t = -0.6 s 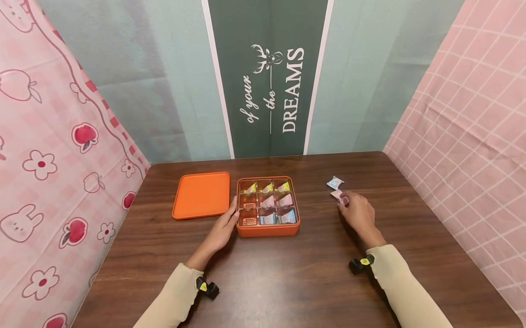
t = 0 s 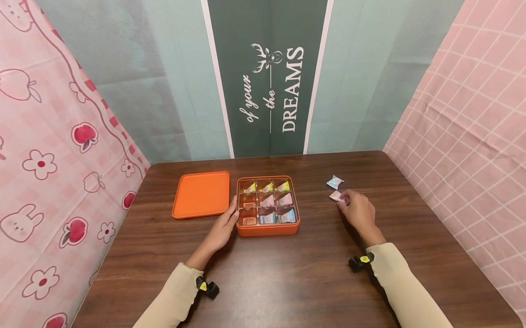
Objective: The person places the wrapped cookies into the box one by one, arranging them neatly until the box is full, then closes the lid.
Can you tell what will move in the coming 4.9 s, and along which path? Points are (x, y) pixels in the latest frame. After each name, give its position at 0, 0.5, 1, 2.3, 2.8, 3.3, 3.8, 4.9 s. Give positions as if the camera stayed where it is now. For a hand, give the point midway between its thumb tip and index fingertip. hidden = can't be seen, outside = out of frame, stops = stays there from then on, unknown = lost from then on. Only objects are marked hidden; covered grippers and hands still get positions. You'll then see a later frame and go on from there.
pink wrapped cookie: (338, 196) (338, 197) (336, 196) (316, 193) (308, 190) (295, 185) (284, 187) (265, 190)
right hand: (347, 201) (348, 202) (348, 201) (327, 194) (317, 191) (303, 188) (293, 190) (273, 193)

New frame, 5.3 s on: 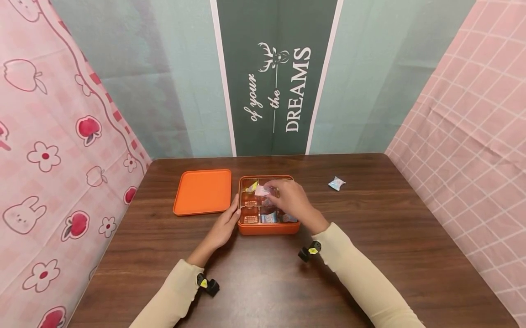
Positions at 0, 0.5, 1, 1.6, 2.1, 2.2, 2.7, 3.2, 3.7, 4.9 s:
pink wrapped cookie: (263, 191) (255, 193) (250, 195) (250, 198) (249, 200) (249, 200) (250, 202) stops
right hand: (270, 193) (261, 195) (257, 196) (255, 199) (254, 199) (254, 199) (253, 200) (255, 198) (268, 191) (306, 172)

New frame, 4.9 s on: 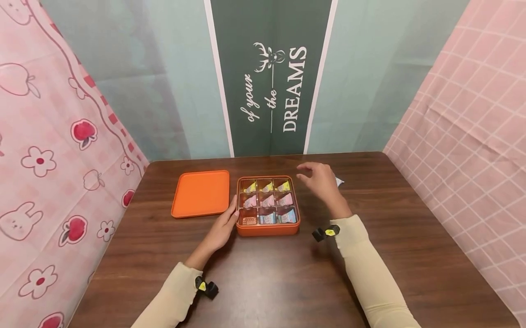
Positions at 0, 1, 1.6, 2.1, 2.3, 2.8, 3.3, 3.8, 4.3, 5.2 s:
blue wrapped cookie: (339, 181) hidden hidden (333, 183) (334, 184) (334, 185) (334, 186) (334, 186) (333, 186) (327, 181)
right hand: (303, 172) (323, 178) (327, 183) (337, 183) (339, 185) (339, 187) (344, 189) (345, 190) (343, 190) (337, 182)

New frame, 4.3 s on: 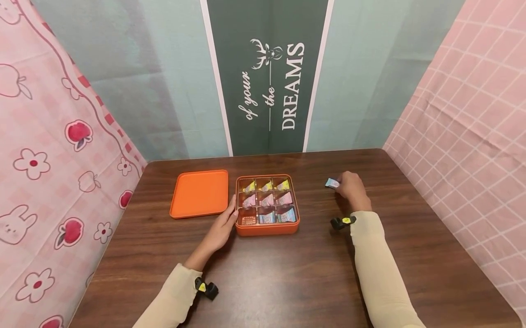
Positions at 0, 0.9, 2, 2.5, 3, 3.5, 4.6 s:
blue wrapped cookie: (333, 184) (326, 179) (317, 171) (308, 171) (301, 172) (292, 173) (269, 187)
right hand: (343, 188) (337, 180) (328, 173) (319, 174) (312, 174) (302, 177) (278, 189)

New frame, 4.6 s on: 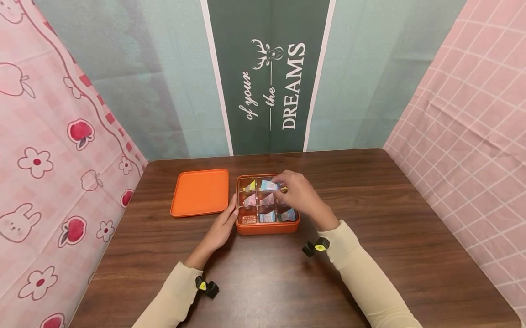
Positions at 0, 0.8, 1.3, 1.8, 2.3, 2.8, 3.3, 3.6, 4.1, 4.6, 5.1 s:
blue wrapped cookie: (270, 186) (258, 197) (252, 205) (249, 211) (248, 214) (247, 216) stops
right hand: (278, 189) (266, 199) (259, 207) (257, 212) (255, 215) (254, 216) (254, 219) (253, 219) (253, 219) (248, 216) (237, 200)

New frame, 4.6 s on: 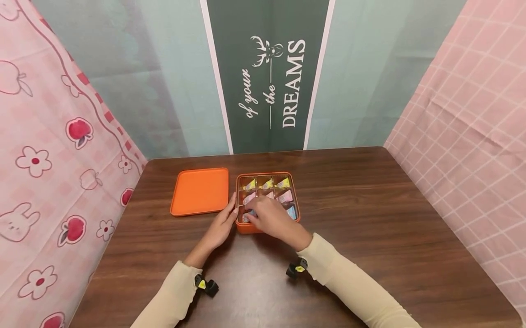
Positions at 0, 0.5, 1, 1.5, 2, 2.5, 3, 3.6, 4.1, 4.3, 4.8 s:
orange square lid: (201, 191) (201, 191) (201, 191) (201, 191) (202, 192) (203, 191) (202, 192) (196, 193) (191, 188) (194, 185) (206, 181)
left hand: (239, 202) (233, 197) (206, 185) (183, 183) (174, 192) (179, 195) (178, 198) (170, 196) (162, 192) (163, 190) (177, 186)
right hand: (248, 215) (236, 199) (226, 194) (218, 191) (216, 199) (215, 206) (216, 204) (216, 194) (222, 187) (224, 183) (237, 174)

